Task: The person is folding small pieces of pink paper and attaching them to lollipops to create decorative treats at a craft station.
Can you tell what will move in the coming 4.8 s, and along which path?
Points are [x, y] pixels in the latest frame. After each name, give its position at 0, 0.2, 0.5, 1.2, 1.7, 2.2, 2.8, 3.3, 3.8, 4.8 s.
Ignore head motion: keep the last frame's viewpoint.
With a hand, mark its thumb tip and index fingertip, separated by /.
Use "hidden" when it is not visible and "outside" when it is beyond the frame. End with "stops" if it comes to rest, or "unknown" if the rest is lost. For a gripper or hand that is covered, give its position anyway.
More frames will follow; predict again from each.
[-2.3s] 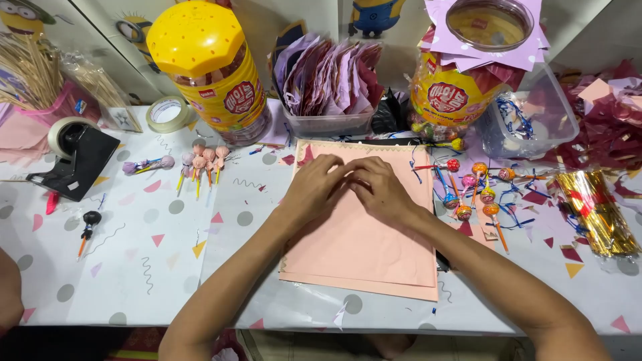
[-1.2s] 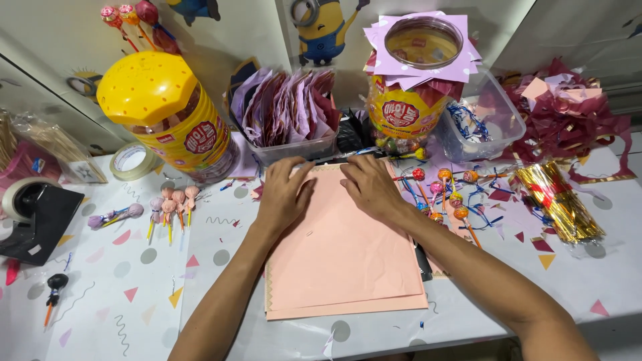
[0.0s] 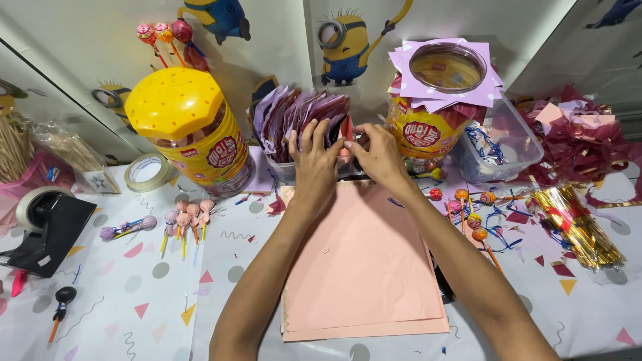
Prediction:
stack of small pink paper squares: [346, 135] [346, 134] [348, 134] [349, 134] [347, 135] [371, 145] [343, 201] [343, 197] [364, 190] [371, 184]
left hand: [332, 152]/[343, 142] [333, 152]/[340, 140] [330, 151]/[333, 136] [333, 152]/[338, 143] [332, 153]/[335, 141] [277, 160]/[320, 127] [329, 200]/[322, 187] [312, 203]/[297, 179] [319, 203]/[312, 179] [319, 206]/[292, 179]
right hand: [350, 143]/[355, 129] [354, 140]/[357, 133] [347, 140]/[351, 137] [348, 140]/[351, 138] [354, 136]/[355, 138] [397, 125]/[390, 133] [340, 210]/[341, 208] [365, 196]/[363, 197] [374, 187]/[371, 190] [386, 180]/[388, 185]

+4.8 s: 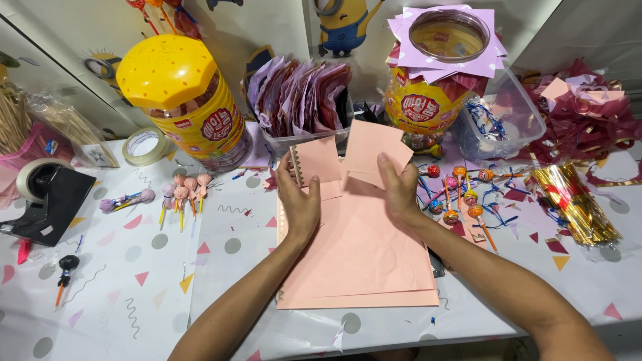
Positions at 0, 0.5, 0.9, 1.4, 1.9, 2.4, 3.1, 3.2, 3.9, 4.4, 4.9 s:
stack of small pink paper squares: [367, 158] [343, 171] [363, 168] [343, 176] [373, 158] [344, 175] [344, 170] [336, 178] [335, 180] [337, 176] [343, 179]
left hand: [314, 180]/[287, 153] [319, 175]/[300, 156] [317, 175]/[290, 150] [327, 179]/[314, 157] [308, 178]/[297, 153] [330, 179]/[318, 157] [313, 176]/[294, 153] [301, 173]/[284, 153] [345, 192]/[333, 157] [336, 190]/[338, 171] [341, 199]/[339, 174]
right hand: [383, 155]/[385, 160] [351, 166]/[353, 172] [368, 158]/[369, 163] [357, 169]/[360, 180] [386, 155]/[383, 168] [361, 166]/[365, 179] [366, 164]/[369, 152] [362, 167]/[376, 140] [346, 192]/[340, 177] [345, 189]/[339, 175] [360, 173]/[359, 161]

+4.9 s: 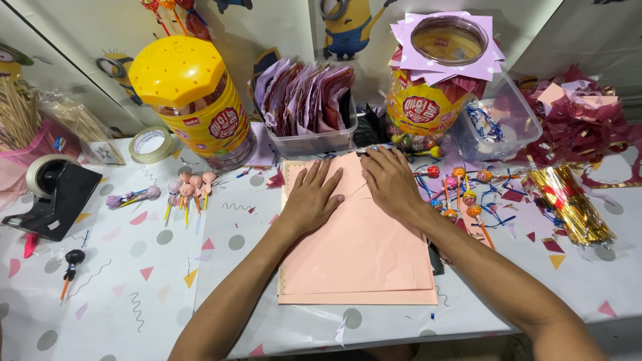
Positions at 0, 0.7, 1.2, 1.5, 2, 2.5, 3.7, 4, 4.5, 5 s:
stack of small pink paper squares: [345, 178] [337, 177] [331, 174] [337, 171] [339, 173] [337, 182] [361, 161] [356, 174] [343, 172] [343, 172]
red lollipop: [431, 171] [431, 171] [431, 171] [431, 171] [431, 171] [431, 171] [431, 171] [431, 171] [411, 165] [387, 158]
left hand: [344, 196]/[342, 172] [327, 187]/[326, 157] [319, 192]/[310, 167] [314, 188]/[300, 164] [338, 210]/[338, 181] [333, 204]/[333, 187] [319, 184]/[319, 167] [347, 176]/[343, 175] [327, 181]/[320, 149] [349, 181]/[350, 164]
right hand: [362, 172]/[361, 160] [350, 189]/[344, 174] [349, 193]/[344, 186] [353, 187]/[350, 182] [346, 196]/[342, 175] [356, 181]/[352, 180] [380, 159]/[383, 153] [373, 166]/[374, 170] [411, 154]/[404, 155] [388, 152]/[388, 146]

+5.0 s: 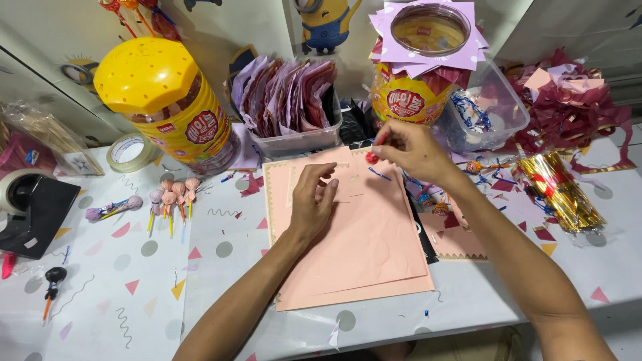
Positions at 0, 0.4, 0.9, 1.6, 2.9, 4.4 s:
red lollipop: [373, 155] [347, 206] [355, 185] stops
left hand: [335, 181]/[335, 164] [333, 177]/[337, 164] [335, 177]/[336, 174] [338, 182]/[337, 180] stops
right hand: [374, 149]/[373, 143] [330, 191]/[333, 200] [341, 184]/[339, 182] stops

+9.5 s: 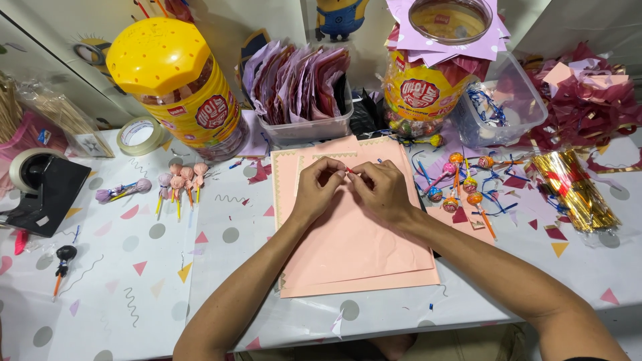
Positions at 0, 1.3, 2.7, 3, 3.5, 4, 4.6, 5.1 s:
red lollipop: [361, 178] [363, 170] [364, 170] [365, 181] [352, 187] [367, 166] [372, 189] [376, 185]
left hand: [345, 172]/[348, 170] [343, 166]/[344, 167] [342, 167]/[343, 158] [347, 169]/[344, 160] [342, 181]/[340, 148] [348, 176]/[348, 156] [348, 171]/[348, 173] [349, 172]/[349, 176]
right hand: [351, 176]/[349, 176] [356, 166]/[357, 171] [359, 164]/[355, 167] [351, 180]/[350, 175] [349, 182]/[345, 182] [357, 167]/[355, 169] [358, 167]/[355, 168] [358, 158]/[351, 163]

